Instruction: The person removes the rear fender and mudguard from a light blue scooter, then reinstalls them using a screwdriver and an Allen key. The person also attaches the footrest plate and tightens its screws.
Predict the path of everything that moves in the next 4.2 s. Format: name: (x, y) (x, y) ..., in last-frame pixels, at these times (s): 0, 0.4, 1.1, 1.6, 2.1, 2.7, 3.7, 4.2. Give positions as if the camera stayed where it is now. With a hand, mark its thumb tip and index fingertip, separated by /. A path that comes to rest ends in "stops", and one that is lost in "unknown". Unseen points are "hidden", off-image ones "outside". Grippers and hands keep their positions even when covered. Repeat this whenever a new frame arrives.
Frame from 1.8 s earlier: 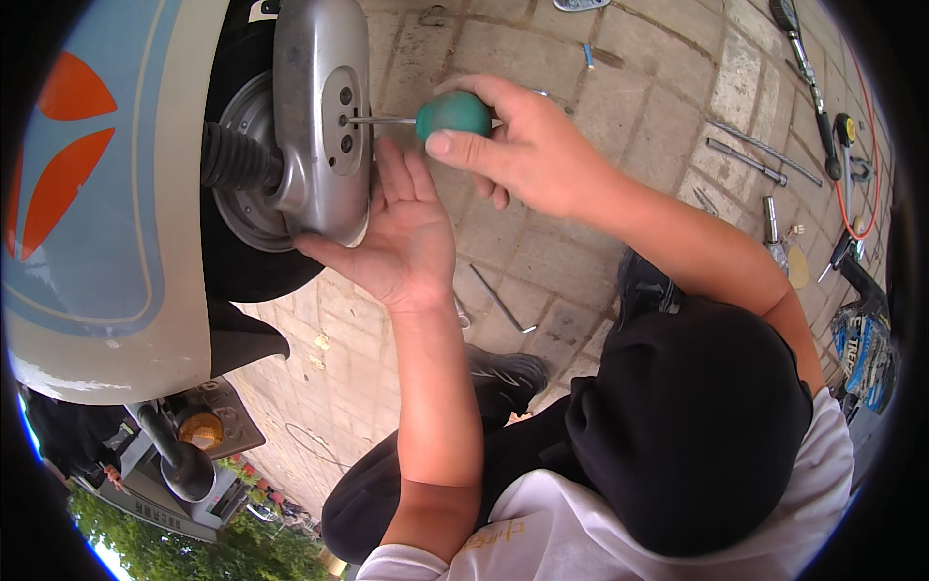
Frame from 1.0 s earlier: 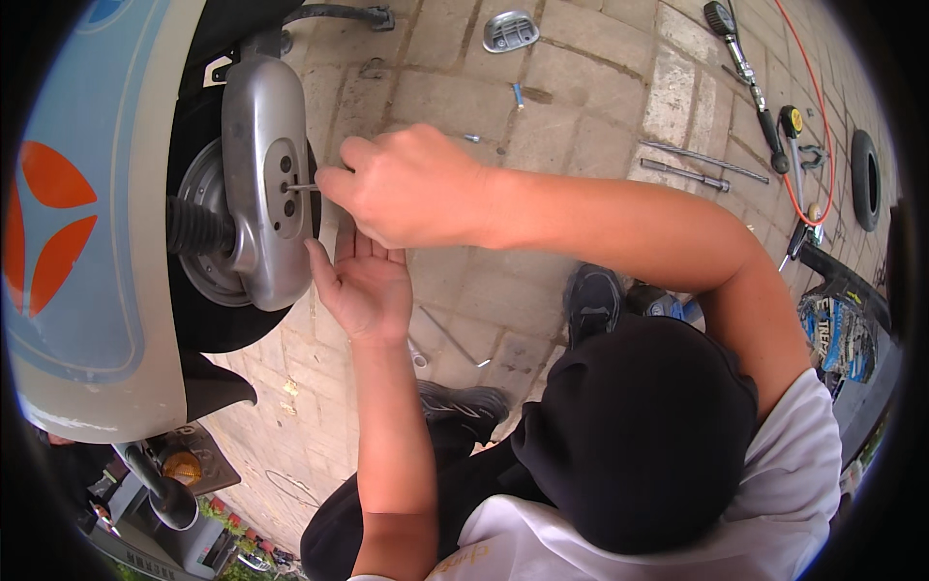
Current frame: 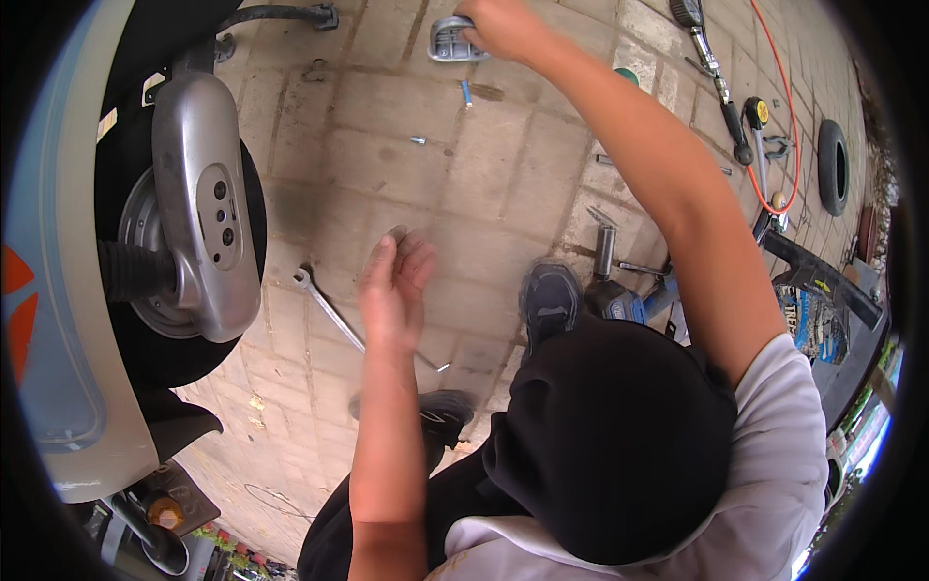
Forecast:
silver footrest plate: (456, 41) (430, 244) (331, 310) (361, 258) (380, 219) (372, 225) (266, 202) (263, 202)
long silver Allen key: (427, 360) (427, 360) (399, 322) (466, 248) (492, 263) (473, 279) (339, 200) (318, 193)
left hand: (388, 237)/(404, 229) (426, 247)/(438, 230) (326, 312)/(327, 293) (360, 266)/(354, 247) (379, 227)/(383, 192) (370, 227)/(379, 200) (258, 207)/(275, 186) (235, 253)/(268, 179)
right hand: (457, 44)/(463, 28) (477, 265)/(481, 249) (426, 354)/(426, 353) (464, 275)/(451, 260) (477, 260)/(456, 249) (460, 271)/(436, 263) (364, 205)/(346, 184) (358, 187)/(344, 162)

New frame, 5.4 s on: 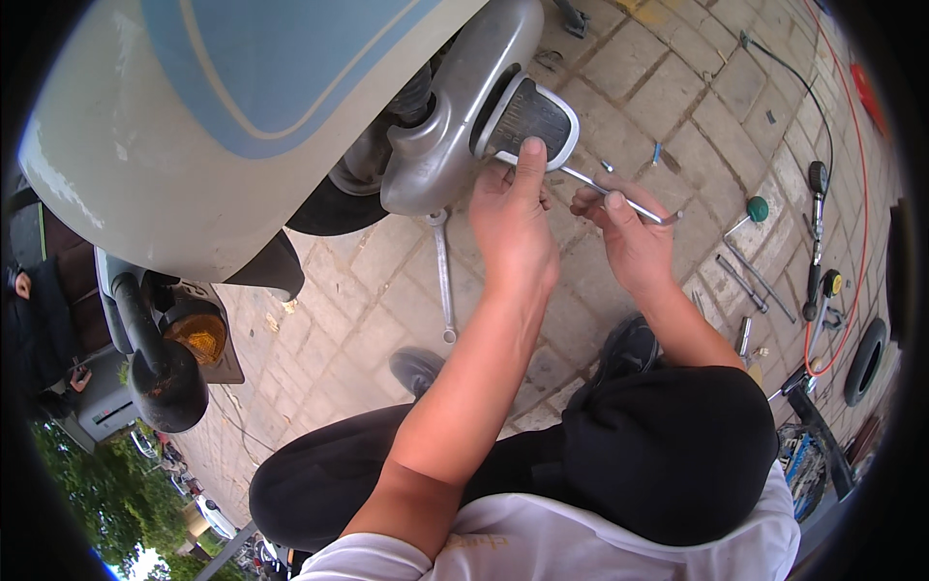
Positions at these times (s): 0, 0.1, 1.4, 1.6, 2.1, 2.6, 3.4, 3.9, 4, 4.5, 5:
long silver Allen key: (607, 193) (607, 196) (601, 200) (596, 207) (594, 210) (593, 201) (577, 208) (583, 202) (589, 206) (618, 232) (618, 237)
small silver bolt: (607, 167) (607, 167) (607, 167) (607, 167) (607, 167) (607, 167) (607, 167) (556, 171) (541, 173) (552, 185) (554, 200)
left hand: (530, 143)/(528, 159) (533, 143)/(530, 158) (554, 163)/(560, 149) (556, 171)/(571, 152) (556, 167)/(560, 158) (559, 167)/(561, 175) (605, 177)/(598, 157) (564, 172)/(567, 174) (528, 173)/(537, 170) (524, 181)/(541, 176) (533, 194)/(542, 197)
right hand: (615, 197)/(596, 179) (614, 199)/(595, 180) (628, 257)/(630, 246) (627, 253)/(628, 256) (655, 230)/(651, 248) (624, 273)/(648, 207) (624, 221)/(589, 235) (621, 224)/(595, 240) (628, 231)/(606, 244) (672, 272)/(664, 262) (672, 273)/(667, 257)

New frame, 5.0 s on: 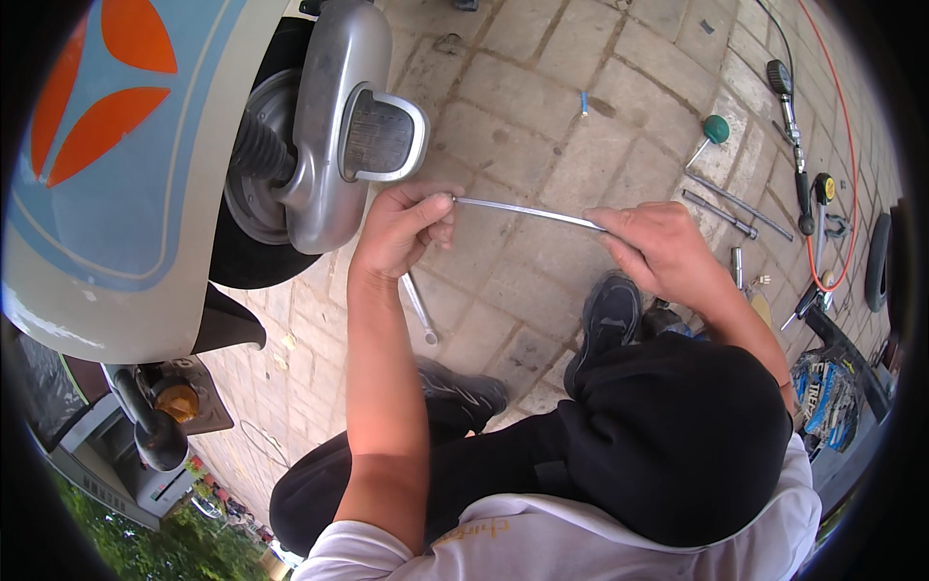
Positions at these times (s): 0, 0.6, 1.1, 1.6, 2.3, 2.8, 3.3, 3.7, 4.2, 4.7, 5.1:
long silver Allen key: (534, 212) (516, 186) (493, 142) (490, 151) (484, 140) (471, 157) (463, 164) (466, 157) (479, 145) (492, 140) (497, 139)
small silver bolt: (450, 198) (440, 153) hidden hidden hidden hidden hidden hidden hidden hidden hidden
left hand: (438, 195)/(454, 192) (428, 149)/(447, 140) (386, 127)/(405, 124) (389, 121)/(407, 122) (368, 138)/(383, 115) (325, 181)/(368, 129) (321, 186)/(355, 155) (331, 177)/(368, 137) (355, 187)/(371, 125) (390, 136)/(396, 122) (383, 132)/(393, 118)
right hand: (604, 235)/(597, 218) (580, 213)/(563, 222) (542, 174)/(532, 168) (536, 185)/(523, 178) (538, 171)/(525, 155) (538, 191)/(527, 164) (536, 203)/(525, 166) (540, 195)/(527, 157) (544, 169)/(531, 165) (550, 162)/(535, 161) (559, 171)/(546, 146)

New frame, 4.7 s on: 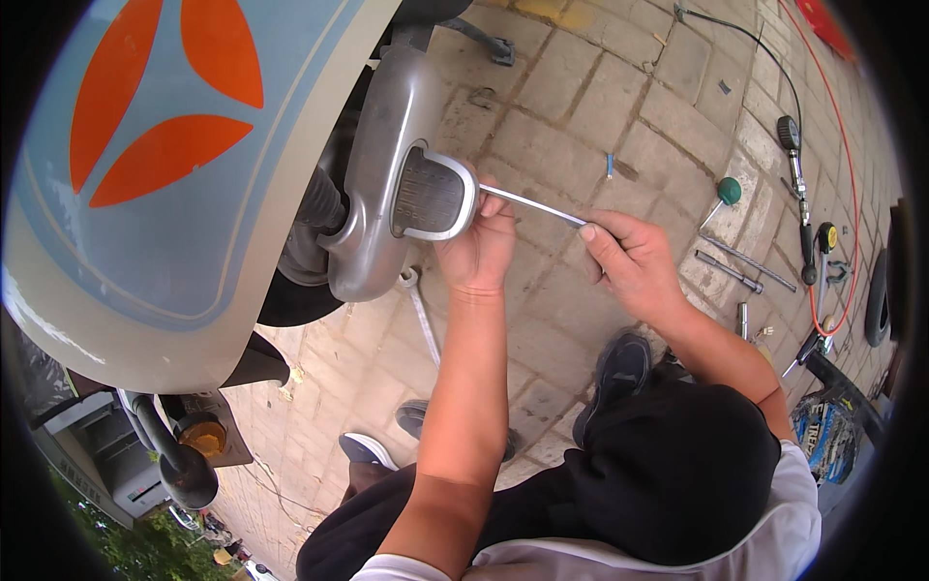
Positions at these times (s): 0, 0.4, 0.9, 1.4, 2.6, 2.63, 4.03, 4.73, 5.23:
long silver Allen key: (533, 205) (538, 205) (536, 201) (531, 211) (527, 214) (527, 213) (441, 213) (532, 289) (566, 229)
left hand: (437, 192)/(443, 179) (429, 187)/(440, 174) (434, 181)/(445, 169) (430, 178)/(441, 166) (412, 217)/(425, 192) (410, 217)/(425, 192) (397, 262)/(423, 157) (404, 253)/(431, 154) (546, 218)/(563, 214)
right hand: (586, 230)/(571, 227) (593, 239)/(583, 215) (589, 232)/(575, 223) (581, 243)/(567, 231) (581, 236)/(563, 233) (581, 237)/(564, 230) (459, 236)/(431, 231) (455, 224)/(449, 243) (467, 189)/(453, 203)

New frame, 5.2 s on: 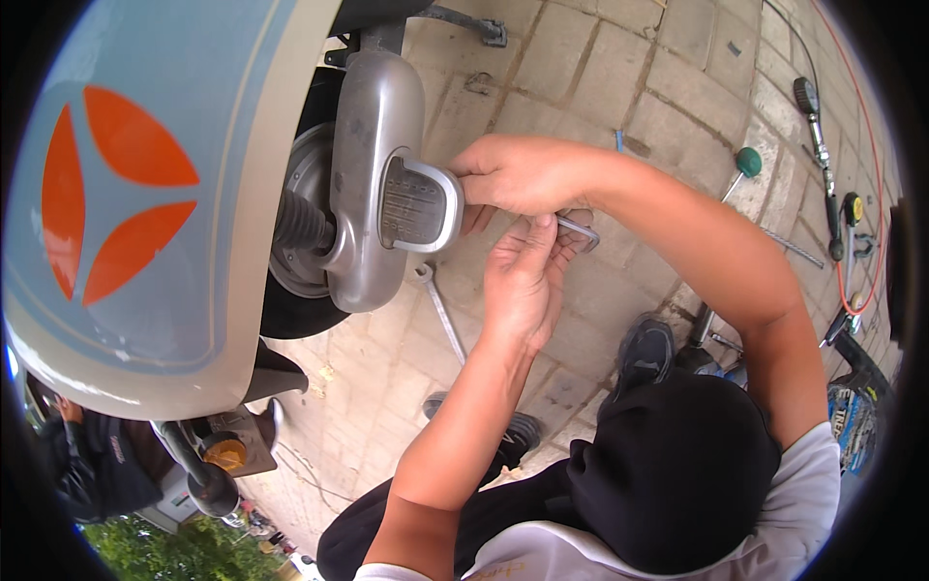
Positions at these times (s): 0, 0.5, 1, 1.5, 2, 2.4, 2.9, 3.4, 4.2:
long silver Allen key: (566, 224) (530, 204) (528, 196) (534, 185) (535, 201) (530, 201) (529, 202) (532, 194) (537, 191)
left hand: (542, 216)/(563, 207) (547, 199)/(564, 207) (541, 188)/(550, 202) (521, 182)/(538, 179) (513, 177)/(527, 184) (506, 181)/(524, 178) (507, 176)/(520, 181) (492, 170)/(518, 155) (442, 205)/(436, 175)
right hand: (456, 193)/(447, 205) (606, 239)/(620, 203) (601, 256)/(610, 196) (580, 242)/(587, 203) (587, 242)/(612, 204) (590, 244)/(615, 202) (610, 208)/(606, 176) (586, 214)/(588, 172) (597, 212)/(597, 196)

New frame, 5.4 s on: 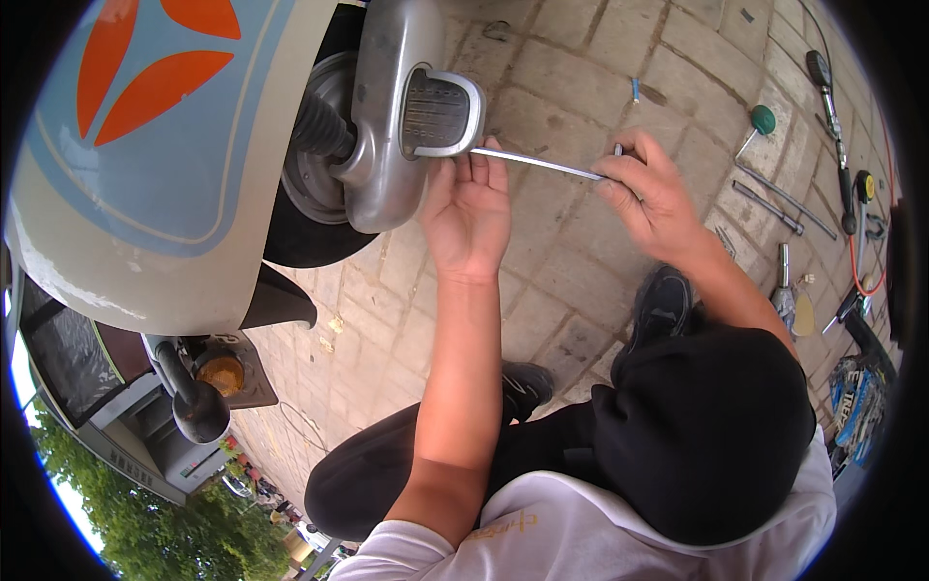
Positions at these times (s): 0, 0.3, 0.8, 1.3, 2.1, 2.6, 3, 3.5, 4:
long silver Allen key: (543, 163) (541, 144) (547, 174) (544, 167) (553, 156) (548, 161) stops
left hand: (447, 159)/(444, 136) (454, 158)/(455, 134) (479, 153)/(478, 144) (490, 148)/(472, 134) (450, 154)/(446, 126) (446, 143)/(446, 123) (483, 147)/(484, 127) (503, 148)/(499, 127) (497, 145)/(500, 131)
right hand: (599, 188)/(598, 169) (596, 167)/(586, 166) (606, 146)/(589, 170) (606, 198)/(601, 171) (615, 184)/(612, 166) (606, 188)/(603, 175) (612, 165)/(584, 187) (613, 180)/(623, 173) (600, 188)/(604, 220)

